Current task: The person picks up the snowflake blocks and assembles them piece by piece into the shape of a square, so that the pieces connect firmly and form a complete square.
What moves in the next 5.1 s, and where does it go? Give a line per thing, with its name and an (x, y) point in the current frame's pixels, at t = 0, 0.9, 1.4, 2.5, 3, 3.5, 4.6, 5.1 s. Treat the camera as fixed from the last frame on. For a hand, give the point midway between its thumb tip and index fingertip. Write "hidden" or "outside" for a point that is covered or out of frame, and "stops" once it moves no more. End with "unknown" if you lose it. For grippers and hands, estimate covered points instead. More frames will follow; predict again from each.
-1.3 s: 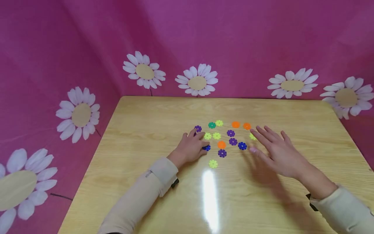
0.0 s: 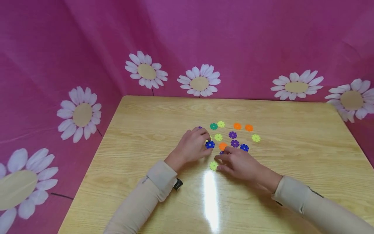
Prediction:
blue snowflake block: (210, 144) (213, 146) (219, 145) (221, 143) (218, 141) stops
yellow-green snowflake block: (214, 166) (224, 147) (229, 145) (229, 144) (228, 142) (227, 144) stops
left hand: (211, 143) (216, 146) (222, 146) (225, 143) stops
right hand: (218, 162) (227, 148) (232, 145) (233, 147) (233, 143) (268, 143) (254, 145) (244, 147)

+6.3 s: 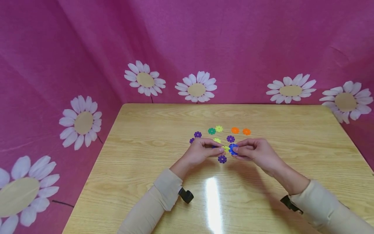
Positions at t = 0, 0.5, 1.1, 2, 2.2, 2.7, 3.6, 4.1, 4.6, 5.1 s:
blue snowflake block: (215, 147) hidden hidden (214, 148) (214, 155) hidden hidden (208, 153) stops
yellow-green snowflake block: (226, 149) (225, 151) (225, 151) (226, 149) (221, 153) (217, 153) (210, 153) (212, 151) stops
blue snowflake block: (233, 150) (231, 152) (231, 152) (229, 150) (227, 152) (220, 150) stops
purple snowflake block: (222, 159) (222, 159) (222, 159) (222, 159) (222, 159) (222, 159) (228, 146) stops
right hand: (235, 147) (233, 149) (233, 149) (230, 146) (230, 146) (228, 150) (229, 146) stops

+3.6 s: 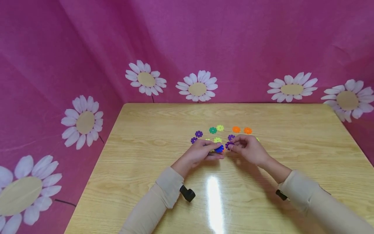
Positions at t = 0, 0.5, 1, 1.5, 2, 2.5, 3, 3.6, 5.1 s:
blue snowflake block: hidden (209, 152) (209, 152) (209, 151) (210, 151) (205, 157) (200, 158) stops
purple snowflake block: (229, 146) (229, 146) (228, 147) (227, 146) (232, 146) (227, 150) (223, 151) stops
left hand: (222, 145) (223, 143) (224, 144) (226, 143) (225, 141) (232, 147) (226, 148) stops

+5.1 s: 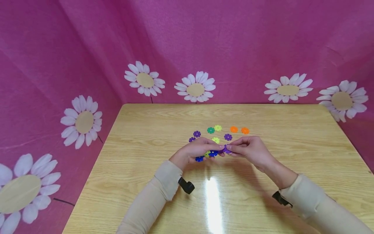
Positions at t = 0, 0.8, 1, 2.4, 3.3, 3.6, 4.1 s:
blue snowflake block: (199, 159) (202, 160) (203, 161) (202, 170) (204, 169) (204, 168) (207, 168)
yellow-green snowflake block: (207, 155) (208, 156) (209, 156) (206, 163) (207, 161) stops
purple snowflake block: (220, 151) (221, 151) (222, 150) (213, 150) (213, 150) (213, 149) (213, 147)
purple snowflake block: (227, 150) (227, 148) (228, 147) (216, 146) (216, 146) (216, 145) (216, 143)
yellow-green snowflake block: (253, 139) (253, 139) (253, 139) (253, 139) (252, 139) (243, 140) (224, 144)
left hand: (225, 148) (226, 147) (226, 145) (218, 146) (218, 147) (218, 146) (218, 143)
right hand: (229, 145) (229, 142) (229, 142) (249, 131) (252, 140) (244, 140) (227, 144)

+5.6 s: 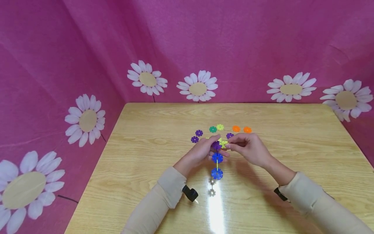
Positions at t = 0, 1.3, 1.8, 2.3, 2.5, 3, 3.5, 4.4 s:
yellow-green snowflake block: (217, 165) (211, 166) stops
blue snowflake block: (217, 158) (210, 160) stops
purple snowflake block: (217, 151) (210, 153) stops
purple snowflake block: (216, 146) (210, 149) (209, 149) (207, 148) (208, 148) (210, 149) stops
yellow-green snowflake block: (223, 144) (217, 145) (216, 144) (214, 144) (214, 143) (217, 143) stops
purple snowflake block: (230, 136) (230, 136) (230, 136) (229, 133) (229, 134) (225, 143) stops
right hand: (227, 144) (232, 135) (231, 137) (230, 134) (229, 135) (226, 141) stops

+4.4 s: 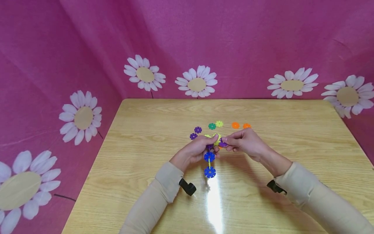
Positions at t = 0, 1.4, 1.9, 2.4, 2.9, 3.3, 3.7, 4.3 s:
blue snowflake block: (210, 172) (218, 180) (231, 177) (229, 173) (222, 170) (214, 172) (211, 173) (207, 175)
yellow-green snowflake block: (209, 164) (216, 171) (227, 170) (224, 167) (217, 163) (210, 164) (208, 164) (205, 166)
blue snowflake block: (209, 157) (214, 164) (222, 164) (219, 161) (213, 158) (207, 159) (206, 159) (203, 160)
purple snowflake block: (209, 151) (212, 156) (216, 158) (214, 155) (209, 153) (204, 152) stops
purple snowflake block: (210, 148) (210, 150) (211, 153) (210, 151) (206, 150) (203, 150) stops
yellow-green snowflake block: (216, 141) (217, 147) (216, 147) (214, 145) (211, 145) (208, 146) stops
purple snowflake block: (223, 142) (224, 148) (221, 143) (221, 141) (218, 142) (215, 144) stops

